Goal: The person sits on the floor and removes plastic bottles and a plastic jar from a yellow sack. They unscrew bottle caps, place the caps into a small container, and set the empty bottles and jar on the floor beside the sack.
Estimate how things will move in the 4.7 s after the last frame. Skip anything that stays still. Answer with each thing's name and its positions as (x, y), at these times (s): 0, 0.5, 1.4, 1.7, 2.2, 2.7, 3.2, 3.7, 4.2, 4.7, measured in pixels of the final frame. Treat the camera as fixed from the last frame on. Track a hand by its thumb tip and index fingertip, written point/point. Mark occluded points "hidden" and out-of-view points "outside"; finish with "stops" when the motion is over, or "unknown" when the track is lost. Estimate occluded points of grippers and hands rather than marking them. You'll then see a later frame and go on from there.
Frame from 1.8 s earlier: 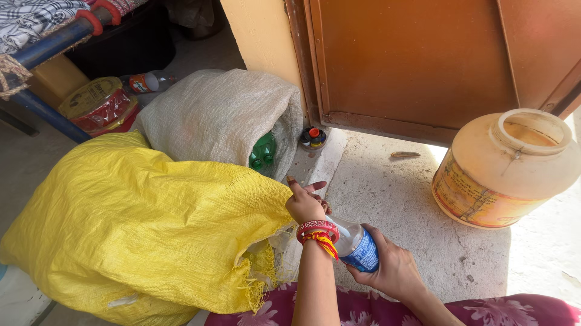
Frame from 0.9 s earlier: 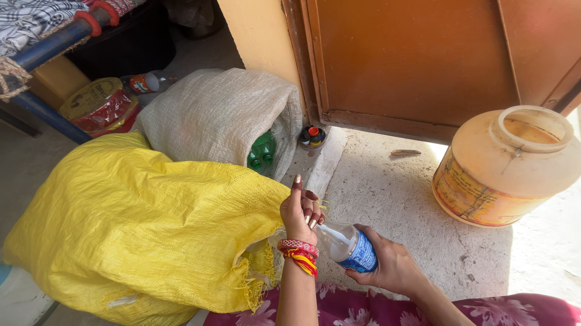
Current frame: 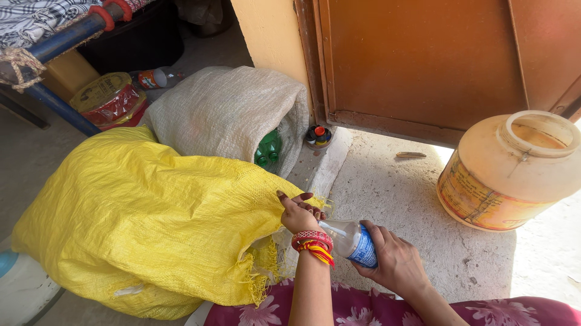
clear plastic bottle with blue label: (358, 244) (372, 233) (327, 246) (331, 250) (326, 249) (329, 249) (330, 247) stops
blue bottle cap: hidden (350, 200) (386, 241) (386, 245) (381, 245) (384, 245) (382, 241) (377, 238) stops
left hand: (278, 192)/(310, 197) (379, 215)/(369, 205) (333, 266)/(326, 223) (330, 266)/(329, 228) (329, 267)/(327, 228) (326, 253)/(330, 228) (328, 261)/(329, 226) (328, 261)/(325, 224) stops
right hand: (354, 264)/(364, 219) (359, 252)/(381, 214) (393, 224)/(394, 235) (388, 230)/(390, 250) (384, 233)/(392, 249) (387, 235)/(387, 239) (383, 228)/(381, 250) (379, 229)/(370, 231) stops

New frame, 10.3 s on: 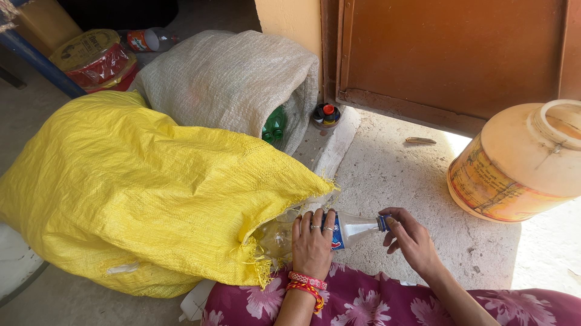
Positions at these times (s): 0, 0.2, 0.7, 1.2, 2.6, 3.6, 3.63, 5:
clear plastic bottle with blue label: (331, 232) (331, 233) (331, 233) (331, 233) (331, 233) (335, 233) (335, 233) (374, 142)
blue bottle cap: (384, 223) (385, 224) (385, 224) (385, 224) (384, 225) (390, 225) (395, 225) (397, 117)
left hand: (332, 249)/(330, 210) (330, 247)/(330, 210) (328, 245)/(330, 210) (330, 245)/(330, 210) (329, 245)/(331, 210) (342, 249)/(332, 206) (343, 250)/(332, 206) (346, 234)/(322, 203)
right hand: (392, 220)/(382, 215) (393, 217)/(381, 221) (396, 222)/(382, 220) (393, 217)/(380, 219) (391, 220)/(378, 219) (389, 221)/(376, 215) (385, 224)/(375, 216) (378, 111)/(393, 103)

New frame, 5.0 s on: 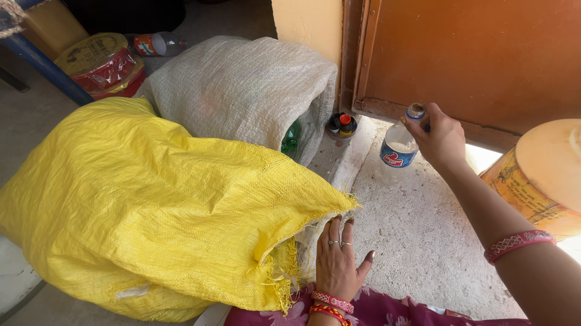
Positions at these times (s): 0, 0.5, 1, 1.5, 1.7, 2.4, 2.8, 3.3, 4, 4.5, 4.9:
blue bottle cap: (427, 128) (402, 136) (379, 143) (329, 163) stops
plain yellow woven sack: (153, 209) (153, 209) (153, 209) (153, 209) (153, 209) (153, 209) (153, 209) (160, 210) (166, 210) (170, 203) (165, 201)
left hand: (373, 253)/(347, 219) (373, 249)/(348, 219) (373, 245)/(347, 216) (368, 243)/(341, 215) (368, 244)/(343, 218) (362, 251)/(341, 224) (297, 252)/(295, 244) (238, 253)/(234, 233) (84, 244)/(48, 231) (178, 212)/(152, 204) outside
right hand: (405, 121)/(421, 113) (425, 120)/(435, 117) (376, 149)/(373, 137) (328, 157)/(331, 157) (329, 160)/(331, 154) (352, 196)/(350, 184) (380, 270)/(382, 250) (315, 288)/(304, 271) (321, 203)/(317, 199) (199, 182)/(200, 168) (121, 153)/(127, 130)

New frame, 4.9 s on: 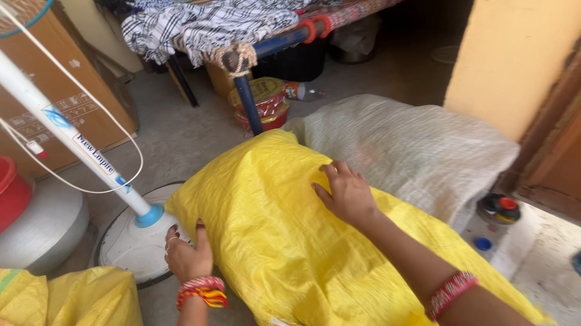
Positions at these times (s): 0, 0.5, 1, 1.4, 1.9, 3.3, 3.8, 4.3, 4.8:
plain yellow woven sack: (304, 234) (298, 229) (288, 230) (278, 217) (286, 211) (283, 194) (296, 198) (315, 217) (327, 221)
left hand: (200, 220)/(172, 225) (203, 210)/(183, 222) (203, 215)/(189, 226) (159, 189)/(176, 201) (140, 189)/(146, 177) (48, 180)/(78, 189) (39, 181)/(61, 173) (164, 220)/(172, 211) (161, 226)/(184, 226)
right hand: (316, 188)/(323, 169) (290, 165)/(297, 149) (316, 177)/(315, 176) (349, 197)/(351, 194) (406, 217)/(408, 211) (411, 90)/(411, 86) (425, 96)/(424, 94) (430, 127)/(427, 127) (451, 122)/(443, 128)

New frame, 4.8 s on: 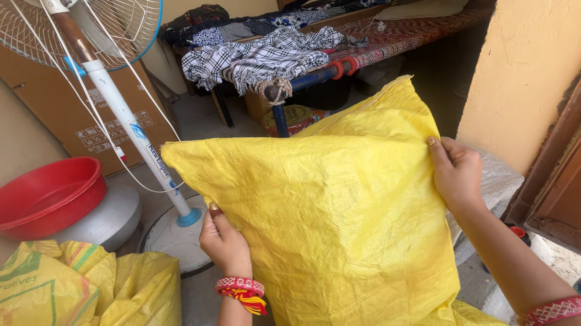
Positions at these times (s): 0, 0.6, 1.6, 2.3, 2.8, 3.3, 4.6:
plain yellow woven sack: (336, 222) (338, 205) (322, 229) (316, 231) (312, 249) stops
left hand: (215, 205)/(229, 209) (193, 181)/(206, 182) (243, 226)/(238, 217) (282, 247)/(251, 245) (383, 290)/(346, 265) (385, 312)/(376, 307) outside/(308, 308)
right hand: (427, 142)/(423, 147) (435, 109)/(432, 111) (364, 176)/(365, 173) (366, 232)/(371, 205) (420, 303)/(418, 263) (450, 260)/(447, 250) outside

